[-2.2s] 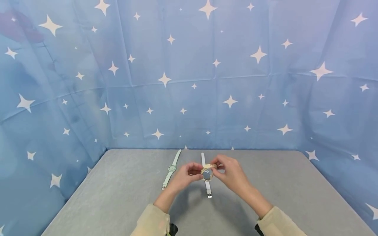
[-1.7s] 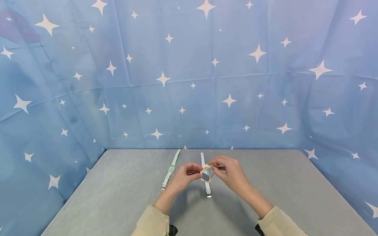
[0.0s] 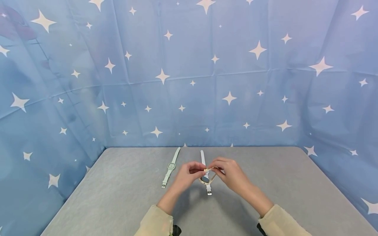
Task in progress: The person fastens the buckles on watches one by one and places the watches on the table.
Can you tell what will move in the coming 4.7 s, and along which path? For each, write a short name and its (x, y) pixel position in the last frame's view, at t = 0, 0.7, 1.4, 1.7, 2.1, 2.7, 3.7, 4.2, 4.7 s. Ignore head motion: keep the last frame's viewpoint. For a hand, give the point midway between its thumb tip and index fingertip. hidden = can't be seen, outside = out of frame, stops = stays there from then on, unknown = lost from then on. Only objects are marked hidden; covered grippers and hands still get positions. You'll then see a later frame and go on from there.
cream wristwatch: (207, 178) (207, 179) (206, 178) (205, 174) (206, 173) (208, 170) (213, 167) (217, 164) (223, 164)
left hand: (211, 171) (212, 170) (210, 168) (208, 166) (207, 164) (209, 166) (214, 167) (219, 164) (225, 165)
right hand: (215, 170) (214, 171) (213, 170) (216, 169) (215, 172) (217, 169) (222, 164) (226, 162) (231, 163)

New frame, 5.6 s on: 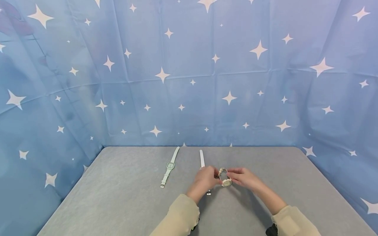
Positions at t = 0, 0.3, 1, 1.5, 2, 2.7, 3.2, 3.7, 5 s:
white wristwatch: (203, 164) (203, 164) (203, 164) (205, 171) (203, 169) (202, 164) (208, 159) (209, 169) (207, 183)
left hand: (225, 181) (224, 181) (212, 185) (212, 185) (213, 181) (209, 160) (210, 153) (204, 155) (198, 165)
right hand: (233, 173) (233, 173) (234, 172) (233, 169) (231, 170) (224, 174) (214, 173) (224, 163) (223, 166)

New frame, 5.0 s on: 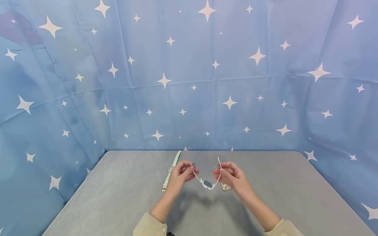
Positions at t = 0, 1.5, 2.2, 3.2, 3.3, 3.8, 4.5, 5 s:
left hand: (199, 168) (213, 173) (213, 175) (210, 172) (209, 171) (207, 171) (214, 179) (216, 180)
right hand: (223, 169) (217, 177) (213, 177) (215, 179) stops

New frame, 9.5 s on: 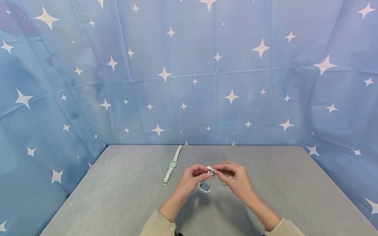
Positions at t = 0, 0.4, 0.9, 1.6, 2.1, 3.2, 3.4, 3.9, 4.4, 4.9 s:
left hand: (215, 174) (214, 174) (214, 172) (214, 173) (214, 174) (215, 174) (214, 174) (211, 178) (210, 177) (213, 182)
right hand: (218, 170) (219, 171) (220, 172) (217, 172) (216, 174) (217, 176) (217, 177) (214, 179) (215, 178) (218, 175)

